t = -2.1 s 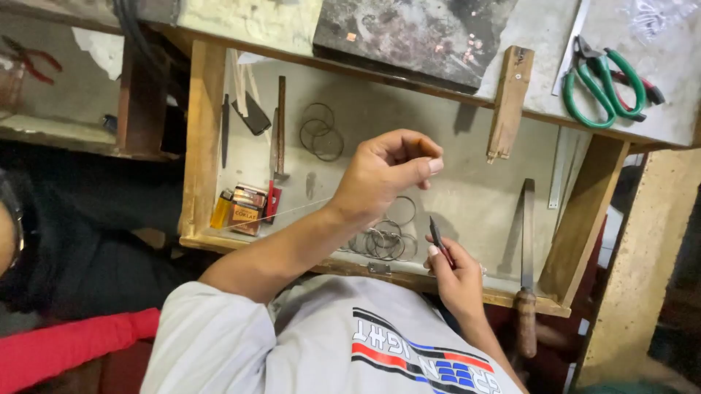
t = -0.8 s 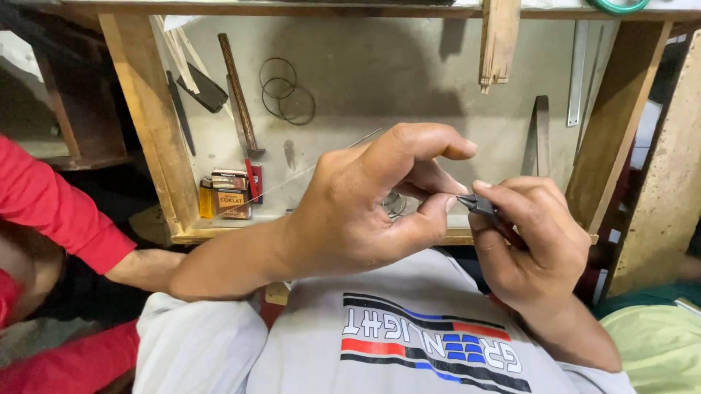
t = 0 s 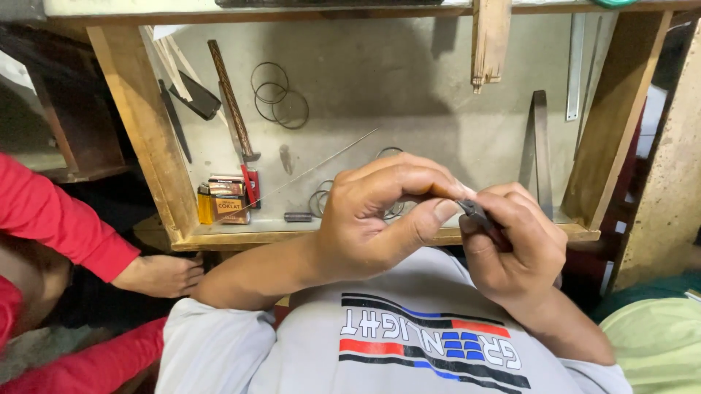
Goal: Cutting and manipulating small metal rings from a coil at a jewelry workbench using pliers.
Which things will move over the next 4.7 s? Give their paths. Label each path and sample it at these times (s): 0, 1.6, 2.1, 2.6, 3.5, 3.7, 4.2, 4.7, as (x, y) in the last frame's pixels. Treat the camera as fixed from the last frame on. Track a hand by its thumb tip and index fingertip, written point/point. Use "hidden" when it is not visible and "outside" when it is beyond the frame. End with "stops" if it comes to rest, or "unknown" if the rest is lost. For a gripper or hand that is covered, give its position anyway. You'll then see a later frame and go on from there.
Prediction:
round-nose pliers with dark red handles: (485, 222) hidden hidden hidden (539, 232) (538, 235) (531, 237) (526, 245)
left hand: (448, 203)/(462, 193) (436, 182)/(435, 188) (444, 183)/(442, 193) (453, 190)/(448, 198) (537, 215)/(535, 205) (541, 223)/(539, 211) (536, 229)/(527, 214) (530, 234)/(533, 217)

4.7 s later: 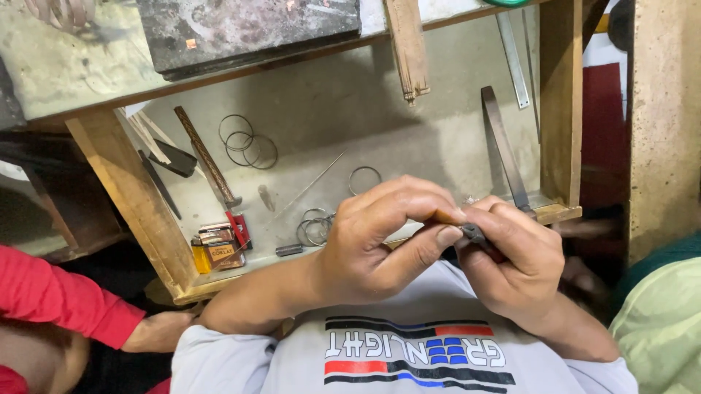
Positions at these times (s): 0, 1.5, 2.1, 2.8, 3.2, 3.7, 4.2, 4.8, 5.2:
round-nose pliers with dark red handles: (481, 239) (474, 253) (472, 251) (449, 250) (412, 226) (417, 269) (423, 272) (424, 274) (425, 255)
left hand: (457, 231)/(456, 215) (441, 246)/(450, 236) (439, 243)/(444, 233) (449, 241)/(452, 223) (434, 227)/(439, 212) (435, 266)/(440, 275) (441, 278)/(458, 267) (442, 280)/(453, 271) (444, 263)/(449, 255)
right hand: (469, 231)/(455, 213) (445, 251)/(441, 246) (443, 251)/(437, 243) (457, 260)/(415, 223) (470, 204)/(459, 180) (457, 234)/(446, 229) (464, 239)/(454, 237) (462, 244)/(454, 243) (461, 229)/(453, 234)

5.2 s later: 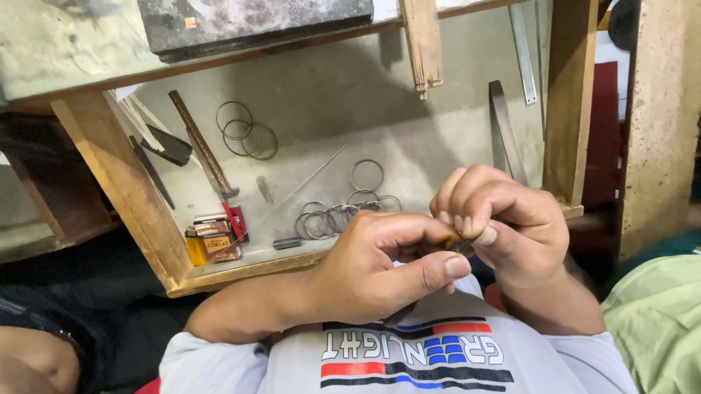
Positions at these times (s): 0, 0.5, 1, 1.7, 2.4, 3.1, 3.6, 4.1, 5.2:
round-nose pliers with dark red handles: (440, 256) (427, 237) (424, 244) (426, 244) (426, 244) (392, 216) (377, 216) (382, 228) (407, 258)
flat-nose pliers with bright red handles: hidden hidden hidden hidden hidden hidden hidden (659, 49) (477, 209)
tiny metal ring: hidden hidden hidden hidden hidden (424, 192) (405, 190) (406, 189) (449, 253)
left hand: (462, 266)/(464, 256) (435, 251)/(440, 242) (434, 259)/(439, 238) (434, 260)/(438, 241) (436, 261)/(439, 237) (390, 233)/(399, 232) (371, 226)/(385, 243) (373, 232)/(411, 239) (392, 267)/(404, 262)
right hand: (481, 231)/(469, 234) (479, 207)/(468, 210) (485, 220)/(471, 216) stops

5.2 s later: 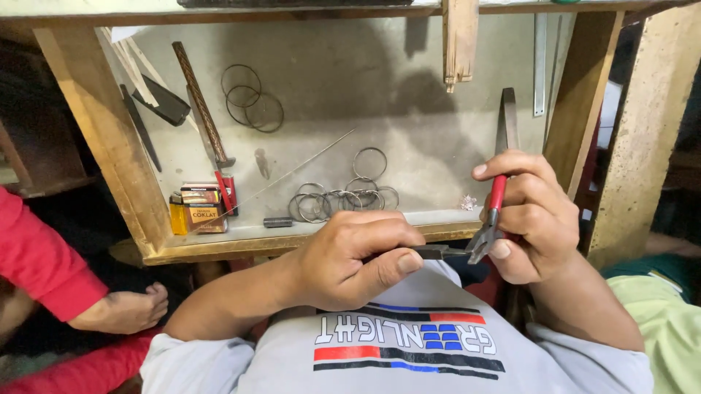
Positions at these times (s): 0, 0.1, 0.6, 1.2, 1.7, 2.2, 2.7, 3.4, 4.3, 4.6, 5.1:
round-nose pliers with dark red handles: (425, 253) (425, 253) (423, 257) (423, 262) (422, 264) (420, 264) (420, 260) (418, 267) (418, 266) (415, 260) (415, 266)
flat-nose pliers with bright red handles: (493, 213) (492, 215) (496, 219) (494, 223) (498, 226) (498, 229) (498, 229) (497, 230) (505, 234) (506, 224) (496, 227)
tiny metal ring: (469, 253) (468, 254) (467, 258) (459, 264) (461, 266) (458, 267) (455, 262) (464, 273) (462, 274) (465, 265) (461, 272)
left hand: (414, 260)/(418, 257) (414, 261)/(420, 258) (414, 263)/(421, 261) (413, 268)/(422, 265) (415, 268)/(418, 268) (413, 269)/(415, 270) (411, 265)/(416, 266) (410, 271)/(414, 271) (407, 274)/(412, 264) (401, 271)/(406, 253) (403, 277)/(406, 260)
right hand: (501, 247)/(499, 227) (501, 249)/(499, 227) (502, 252)/(504, 231) (500, 256)/(502, 234) (502, 259)/(506, 232) (502, 259)/(512, 237) (498, 257)/(514, 240) (506, 258)/(510, 239) (510, 263)/(523, 244) (511, 254)/(517, 236) (504, 252)/(510, 230)

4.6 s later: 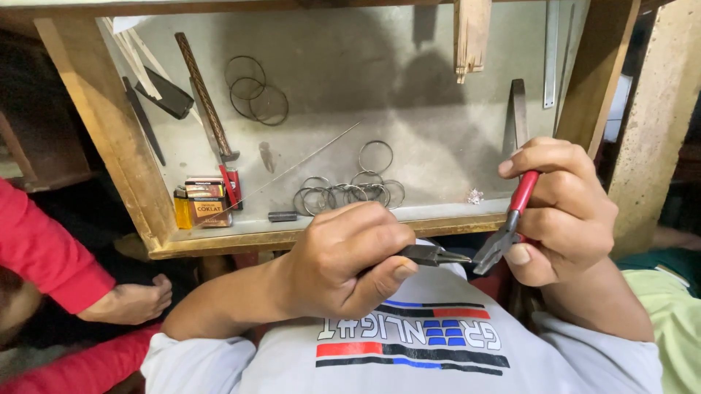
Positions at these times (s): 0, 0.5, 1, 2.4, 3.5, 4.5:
round-nose pliers with dark red handles: (419, 255) (420, 261) (425, 257) (423, 256) (427, 267) (427, 270)
flat-nose pliers with bright red handles: (514, 219) (503, 222) (521, 232) (506, 203) (505, 222) (504, 221)
tiny metal ring: (471, 260) (467, 267) (477, 261) (476, 255) (474, 271) (475, 277)
left hand: (405, 267)/(410, 248) (408, 273)/(410, 255) (411, 271)/(412, 247) (411, 270)/(415, 252) (414, 278)/(417, 265) (413, 278)/(418, 267)
right hand: (518, 250)/(524, 230) (511, 248)/(517, 225) (484, 269)/(482, 239) (518, 237)/(510, 220) (512, 247)/(513, 221) (511, 248)/(515, 222)

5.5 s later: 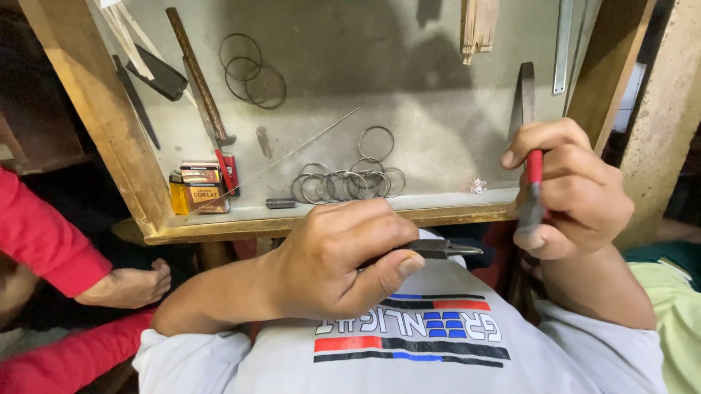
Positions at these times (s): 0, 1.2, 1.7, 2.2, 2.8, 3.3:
round-nose pliers with dark red handles: (425, 248) (417, 198) (404, 180) (356, 153) (329, 78) (325, 93)
flat-nose pliers with bright red handles: (533, 194) (514, 164) (481, 148) (451, 145) (462, 142) (469, 156)
tiny metal ring: (480, 252) (472, 185) (454, 175) hidden hidden (445, 186)
left hand: (412, 259)/(416, 244) (399, 195)/(410, 176) (376, 188)/(407, 166) (341, 164)/(357, 144) (337, 108)/(328, 74) (433, 194)/(439, 188)
right hand: (528, 229)/(525, 206) (485, 177)/(485, 187) (464, 168)/(463, 177) (443, 168)/(435, 176) (451, 169)/(443, 173) (456, 192)/(448, 192)

